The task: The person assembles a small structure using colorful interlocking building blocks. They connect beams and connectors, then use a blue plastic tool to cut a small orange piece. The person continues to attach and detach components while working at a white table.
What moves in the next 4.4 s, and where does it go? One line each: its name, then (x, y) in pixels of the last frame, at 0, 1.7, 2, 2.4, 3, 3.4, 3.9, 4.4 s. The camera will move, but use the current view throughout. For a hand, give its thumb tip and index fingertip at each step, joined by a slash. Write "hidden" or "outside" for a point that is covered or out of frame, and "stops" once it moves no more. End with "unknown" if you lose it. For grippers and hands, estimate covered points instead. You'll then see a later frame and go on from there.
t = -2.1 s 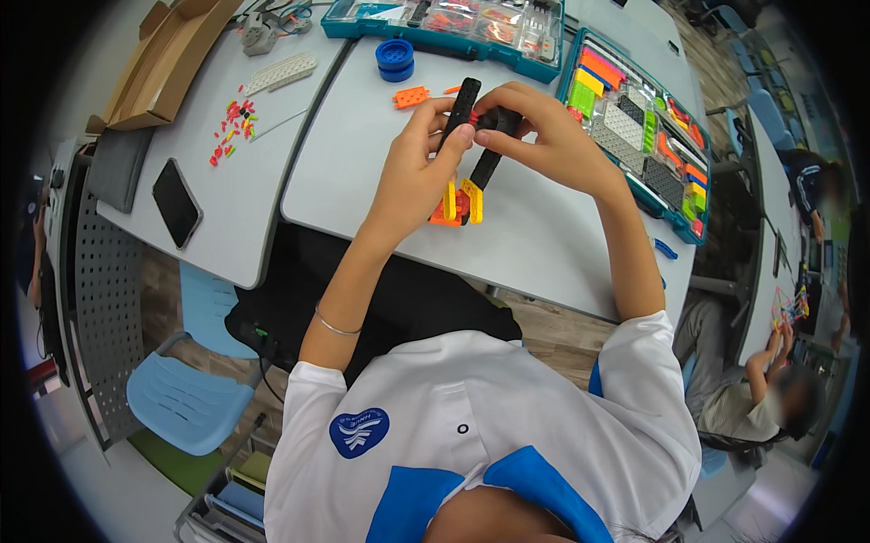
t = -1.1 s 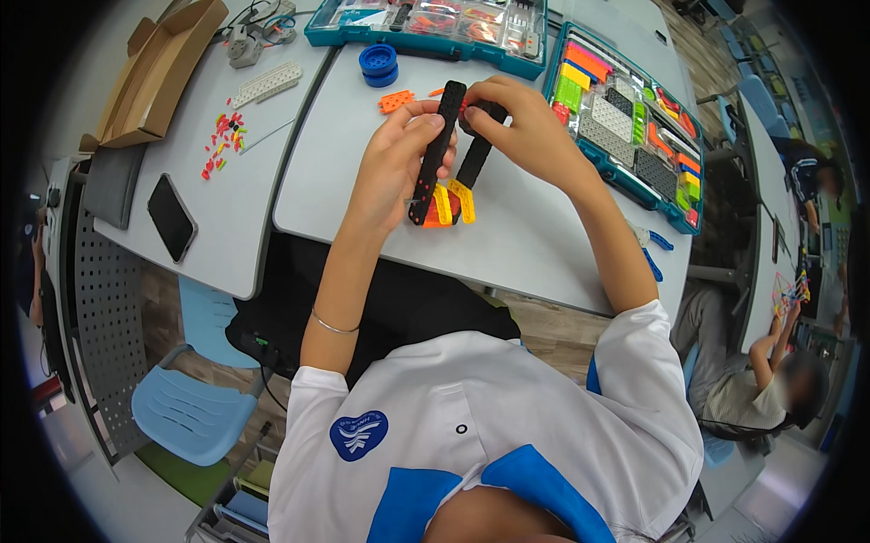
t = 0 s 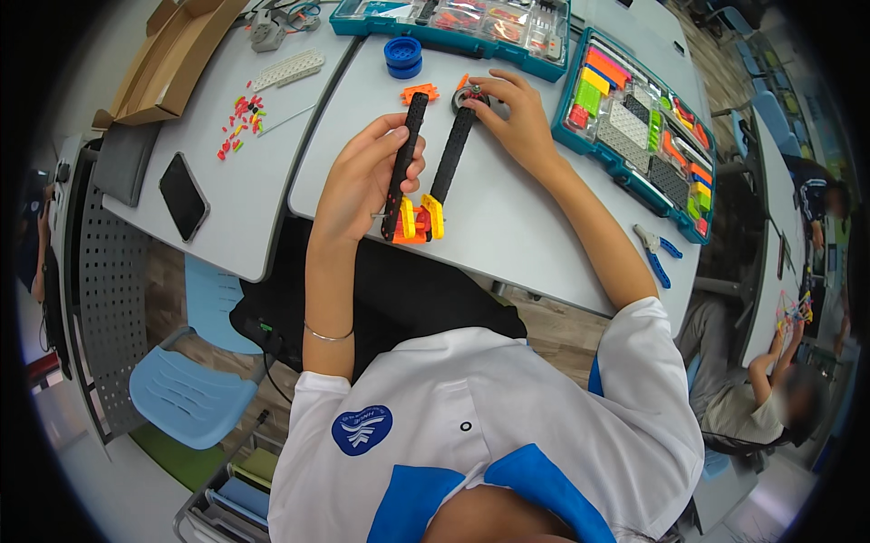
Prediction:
black perforated beam with orange connector block: (404, 163) (433, 120) (429, 109) (439, 120) (388, 120) (340, 127) (389, 124) (447, 139)
black perforated beam with pink end piece: (451, 157) (493, 101) (469, 80) (473, 80) (416, 85) (359, 85) (420, 85) (446, 94)
yellow angled connector: (408, 217) (451, 167) (460, 152) (474, 159) (480, 110) (489, 122) stops
yellow angled connector: (434, 214) (491, 155) (485, 134) (488, 129) (450, 123) (401, 113) (455, 129) (485, 130)
left hand: (401, 128)/(420, 122) (452, 156)/(446, 138) (452, 145)/(442, 135) (470, 158)/(454, 137) (418, 143)/(405, 126) (364, 133)/(365, 125) (412, 137)/(413, 124) (445, 154)/(444, 133)
right hand: (466, 108)/(473, 90) (497, 158)/(489, 123) (486, 162)/(494, 142) (477, 166)/(483, 149) (501, 130)/(508, 119) (506, 127)/(507, 118) (501, 117)/(503, 105) (492, 137)/(492, 122)

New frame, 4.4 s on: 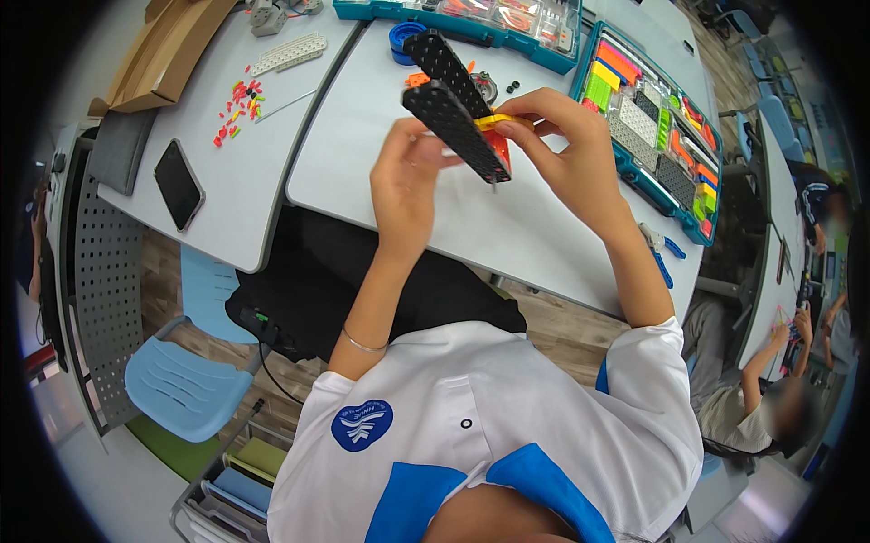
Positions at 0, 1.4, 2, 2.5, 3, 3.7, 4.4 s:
black perforated beam with orange connector block: (455, 129) (361, 146) (428, 165) (400, 172) (405, 123) (378, 153) (412, 91)
black perforated beam with pink end piece: (455, 81) (359, 104) (415, 113) (415, 111) (448, 81) (411, 116) (478, 71)
yellow angled connector: (498, 121) (530, 105) (523, 103) stops
left hand: (453, 144)/(452, 122) (388, 114)/(402, 106) (448, 134)/(460, 131) (435, 130)/(464, 120) (399, 128)/(451, 115) (453, 142)/(450, 131) (470, 144)/(464, 117)
right hand: (502, 128)/(502, 113) (538, 117)/(537, 109) (500, 157)/(502, 143) (488, 163)/(483, 138) (497, 141)/(496, 111) (480, 168)/(484, 128) (497, 136)/(496, 109)

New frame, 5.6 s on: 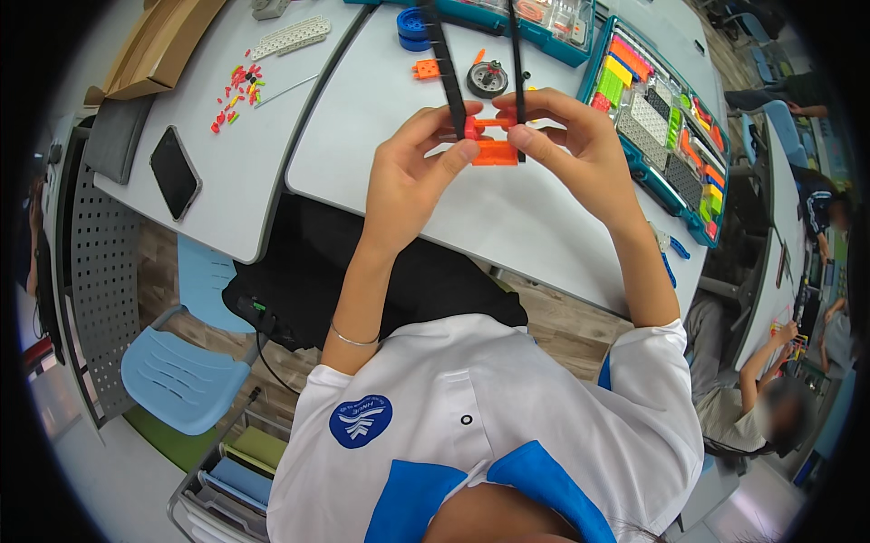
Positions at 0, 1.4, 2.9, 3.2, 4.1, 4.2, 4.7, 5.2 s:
black perforated beam with orange connector block: (447, 75) (427, 72) (453, 91) (455, 89) (450, 90) (448, 83) (452, 84) (458, 99)
black perforated beam with pink end piece: (518, 73) (483, 81) (520, 86) (519, 84) (504, 88) (505, 81) (506, 82) (514, 105)
left hand: (481, 144)/(475, 108) (465, 144)/(473, 112) (486, 151)/(476, 126) (488, 150)/(480, 135) (475, 143)/(476, 133) (478, 138)/(475, 128) (473, 131)/(471, 122) (446, 107)/(463, 136)
right hand: (511, 134)/(502, 106) (508, 181)/(503, 114) (496, 174)/(502, 142) (499, 173)/(495, 138) (490, 167)/(491, 150) (490, 162)/(494, 143) (495, 165)/(499, 149) (462, 177)/(473, 177)

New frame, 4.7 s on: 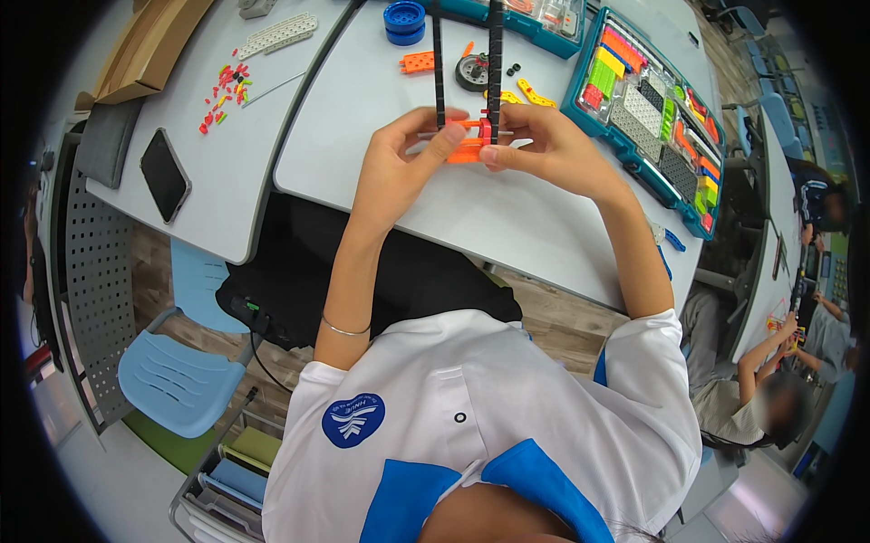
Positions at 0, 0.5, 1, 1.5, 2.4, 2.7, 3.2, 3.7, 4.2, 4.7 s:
black perforated beam with orange connector block: (439, 77) (445, 93) (440, 92) (437, 89) (435, 89) (439, 91) (481, 110) (492, 118) (500, 121) (486, 111)
black perforated beam with pink end piece: (495, 75) (502, 98) (499, 97) (497, 91) (494, 90) (498, 103) (529, 140) (538, 148) (542, 156) (538, 140)
left hand: (460, 125)/(459, 116) (433, 101)/(451, 130) (434, 101)/(448, 131) (424, 98)/(444, 133) (428, 98)/(442, 135) (433, 97)/(448, 131) (482, 114)/(468, 150) (493, 123)/(479, 158) (498, 125)/(484, 164) (486, 114)/(483, 148)
right hand: (484, 159)/(488, 143) (450, 172)/(462, 172) (450, 167)/(459, 167) (452, 162)/(472, 172) (451, 163)/(465, 168) (471, 134)/(491, 147) (548, 80)/(549, 120) (542, 86)/(575, 134) (544, 86)/(578, 138) (542, 75)/(539, 116)

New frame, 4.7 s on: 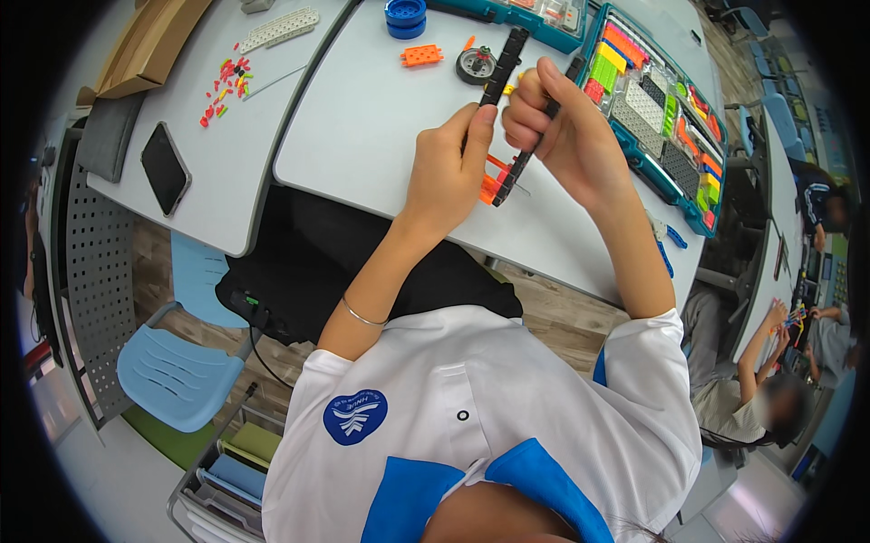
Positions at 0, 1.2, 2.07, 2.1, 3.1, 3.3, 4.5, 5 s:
black perforated beam with orange connector block: (488, 103) (455, 86) (433, 79) (430, 77) (451, 90) (460, 93) (450, 84) (448, 79)
black perforated beam with pink end piece: (540, 132) (501, 101) (487, 92) (486, 90) (511, 103) (517, 105) (506, 98) (507, 92)
left hand: (487, 106)/(484, 141) (453, 88)/(451, 127) (436, 86)/(440, 125) (433, 84)/(438, 126) (438, 97)/(449, 145) (452, 97)/(458, 148) (439, 83)/(451, 138) (440, 78)/(451, 136)
right hand: (544, 67)/(540, 108) (450, 175)/(484, 196) (444, 174)/(492, 198) (442, 174)/(492, 197) (460, 181)/(482, 196) (452, 175)/(467, 192) (447, 168)/(475, 192) (448, 162)/(473, 187)

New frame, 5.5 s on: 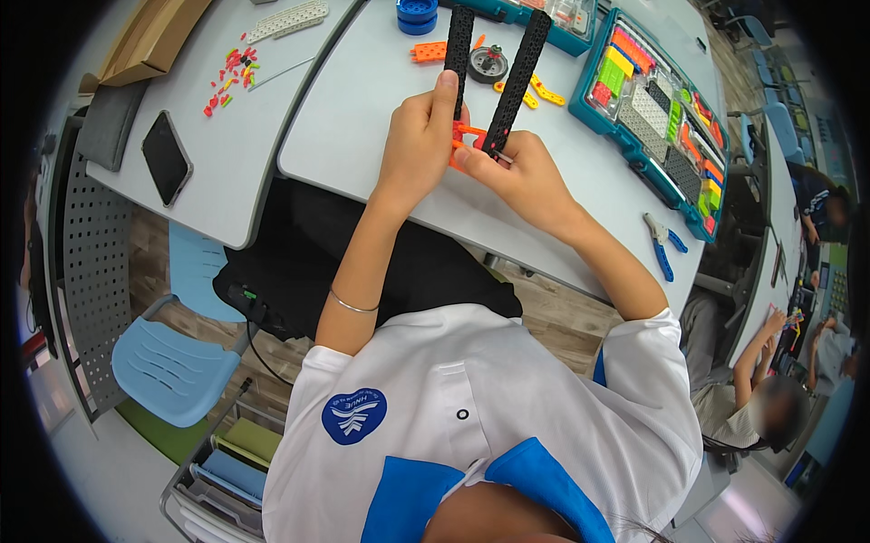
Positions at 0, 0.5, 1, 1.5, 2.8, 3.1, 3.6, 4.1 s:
black perforated beam with orange connector block: (454, 75) (449, 72) (458, 73) (425, 66) (411, 86) stops
black perforated beam with pink end piece: (515, 87) (512, 83) (524, 96) (537, 95) (537, 84) (537, 81) (555, 74) (557, 81)
small orange connector pin: hidden hidden hidden (469, 151) hidden (489, 130) (469, 94) (460, 109)
left hand: (448, 71)/(459, 131) (443, 69)/(461, 126) (459, 84)/(458, 136) (424, 70)/(434, 126) (484, 121)/(484, 124) (489, 118)/(493, 128) (467, 98)/(470, 89) (490, 100)/(488, 88)
right hand: (455, 155)/(471, 174) (455, 153)/(477, 174) (456, 159)/(471, 183) (470, 161)/(483, 188) (486, 139)/(497, 150) (493, 138)/(512, 158) (517, 105)/(537, 131) (520, 122)/(520, 134)

